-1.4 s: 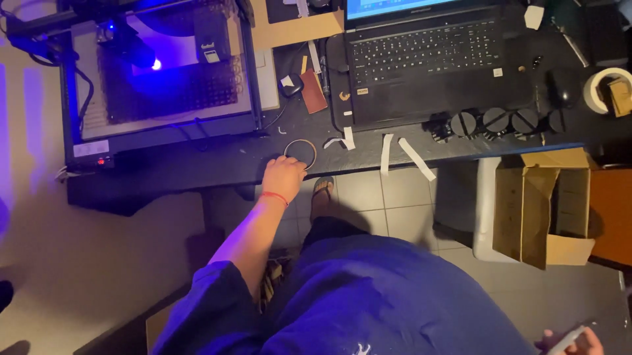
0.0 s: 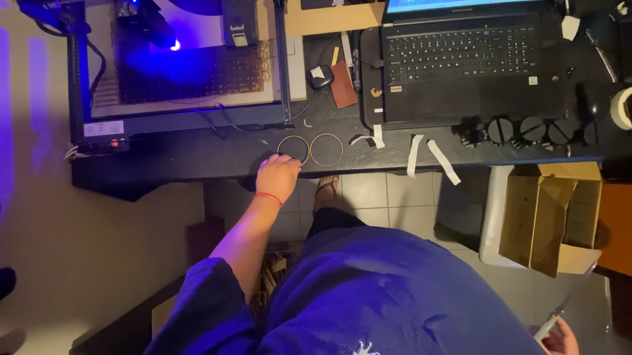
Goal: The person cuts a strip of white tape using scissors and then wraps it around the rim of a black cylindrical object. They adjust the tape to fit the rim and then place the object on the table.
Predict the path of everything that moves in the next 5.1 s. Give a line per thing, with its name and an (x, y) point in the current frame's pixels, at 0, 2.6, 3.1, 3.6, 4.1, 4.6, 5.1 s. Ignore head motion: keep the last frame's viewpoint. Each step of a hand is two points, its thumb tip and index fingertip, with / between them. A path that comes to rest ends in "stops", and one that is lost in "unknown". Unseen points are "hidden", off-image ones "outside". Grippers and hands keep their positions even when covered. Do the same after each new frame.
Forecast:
grey-handled scissors: (555, 316) hidden (558, 273) (578, 277) (516, 276) (542, 299) (541, 298)
black cup with steel rim: hidden outside (401, 234) (388, 268) (329, 152) stops
thin wooden ring: (293, 151) (259, 158) stops
left hand: (296, 170)/(294, 173) outside (419, 208)/(431, 209) (412, 313)/(410, 232) (328, 174)/(332, 133) (324, 165)/(341, 139) (337, 173)/(354, 130)

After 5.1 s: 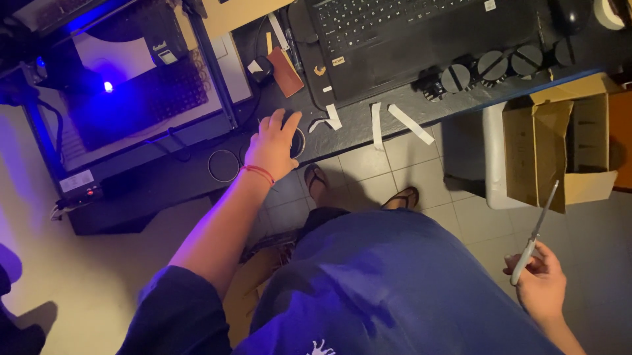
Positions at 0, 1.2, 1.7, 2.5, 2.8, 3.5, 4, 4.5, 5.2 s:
grey-handled scissors: (533, 240) (530, 226) (531, 223) (473, 203) (481, 208) (517, 203) (520, 170) (432, 107) (363, 133)
black cup with steel rim: (286, 140) (261, 140) (270, 149) (284, 146) (284, 137) stops
white tape strip: (331, 118) (331, 118) (331, 118) (331, 118) (331, 118) (330, 117) (375, 145) (353, 119) (306, 139)
left hand: (293, 164)/(297, 117) (268, 152)/(249, 127) (254, 148)/(262, 141) (307, 160)/(272, 134) (308, 148)/(274, 125) (335, 124)/(334, 124) (372, 158)/(385, 156) (356, 158)/(355, 109) (291, 166)/(260, 117)
right hand: (507, 260)/(530, 243) (507, 252)/(527, 234) (506, 248)/(528, 229) (469, 237)/(472, 202) (466, 237)/(469, 207) (480, 226)/(492, 206) (464, 205)/(482, 175) (378, 166)/(400, 121) (337, 193)/(340, 148)

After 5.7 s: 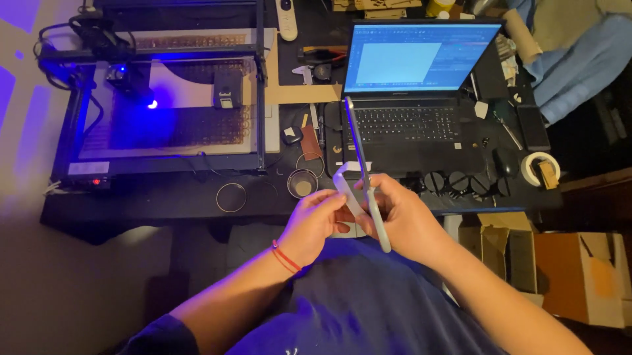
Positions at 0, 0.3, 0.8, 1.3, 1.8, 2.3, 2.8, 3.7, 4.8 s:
grey-handled scissors: (367, 185) (362, 190) (398, 224) (387, 225) (383, 229) (381, 230) (380, 231) (378, 231) (379, 239)
white tape strip: (343, 184) (330, 190) (315, 162) (333, 162) (331, 169) (331, 170) (330, 171) (328, 174) (327, 185)
left hand: (348, 197)/(348, 203) (326, 186)/(328, 192) (324, 174)/(324, 176) (341, 183)/(337, 172) (342, 190)/(337, 180) (341, 191)/(334, 180) (340, 191)/(334, 183) (338, 198)/(331, 182) (312, 168)/(313, 163)
right hand: (354, 221)/(356, 192) (352, 228)/(353, 196) (407, 268)/(392, 217) (399, 266)/(376, 212) (395, 267)/(374, 215) (391, 268)/(372, 217) (391, 270)/(369, 217) (389, 271)/(373, 219) (394, 278)/(372, 228)

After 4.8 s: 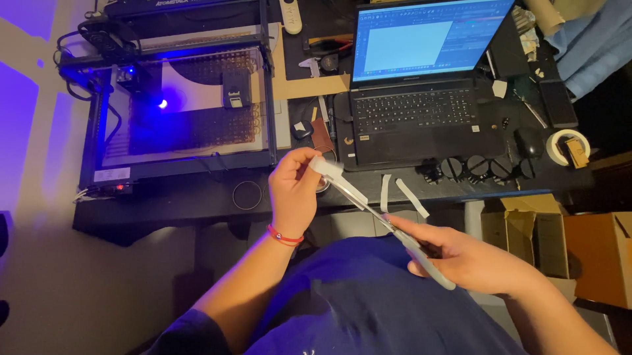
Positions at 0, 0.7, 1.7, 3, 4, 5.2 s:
grey-handled scissors: (393, 229) (396, 229) (394, 227) (406, 233) (435, 98) (388, 207)
white tape strip: (336, 177) (329, 168) (332, 171) (336, 163) (354, 133) (323, 123)
left hand: (320, 161)/(321, 156) (316, 153)/(326, 156) (318, 156)/(327, 155) (326, 149)/(335, 153) (331, 216)/(341, 215) (345, 156)/(337, 143)
right hand: (410, 267)/(385, 218) (412, 268)/(390, 219) (413, 269)/(392, 219) (421, 277)/(401, 225) (386, 157)/(406, 111) (405, 260)/(386, 193)

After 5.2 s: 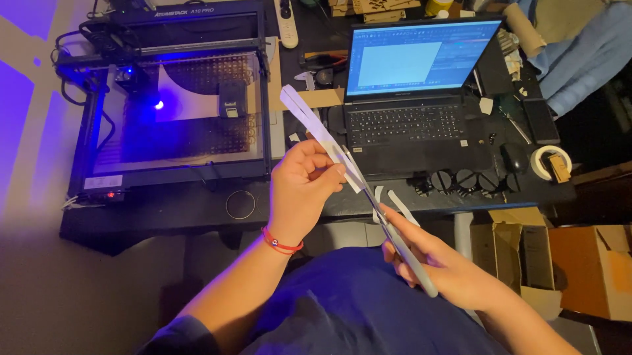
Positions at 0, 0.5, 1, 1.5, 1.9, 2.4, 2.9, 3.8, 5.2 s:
grey-handled scissors: (383, 219) (376, 220) (372, 220) (373, 225) (372, 227) (369, 225) (367, 225) (367, 227) (373, 233)
white tape strip: (322, 136) (318, 139) (320, 147) (334, 170) (302, 150) (307, 155) (306, 155) (307, 161) (308, 164)
left hand: (342, 168)/(335, 156) (335, 172)/(330, 155) (327, 171)/(324, 158) (317, 165)/(320, 164) (299, 156)/(309, 163) (303, 162)/(313, 168) (302, 163)/(314, 170) (302, 166)/(313, 173) (301, 161)/(311, 166)
right hand: (400, 271)/(381, 205) (392, 261)/(374, 207) (387, 263)/(370, 207) (387, 264)/(368, 212) (389, 269)/(368, 214) (387, 266)/(365, 213) (386, 271)/(363, 215) (385, 275)/(367, 218) (387, 276)/(369, 219)

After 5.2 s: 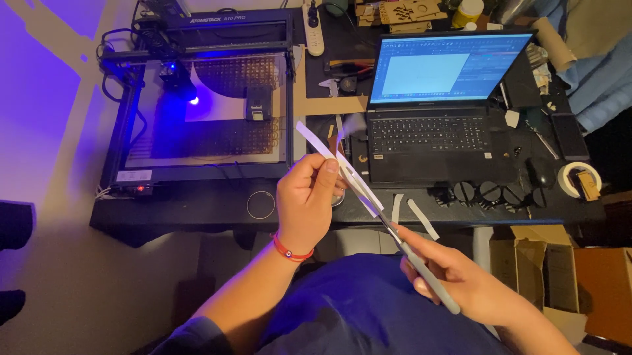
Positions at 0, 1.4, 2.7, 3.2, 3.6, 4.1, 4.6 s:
grey-handled scissors: (397, 239) (423, 258) (403, 238) (405, 237) (407, 238) (406, 239) (403, 234)
white tape strip: (338, 166) (348, 167) (356, 179) (358, 176) (357, 176) (357, 180) (356, 183)
left hand: (332, 162)/(340, 168) (356, 187)/(350, 161) (350, 177)/(352, 177) (352, 174)/(356, 177) (351, 174)/(354, 180) (350, 173)/(353, 180) (340, 167)/(343, 171)
right hand: (410, 282)/(392, 225) (440, 305)/(406, 246) (415, 289)/(398, 231) stops

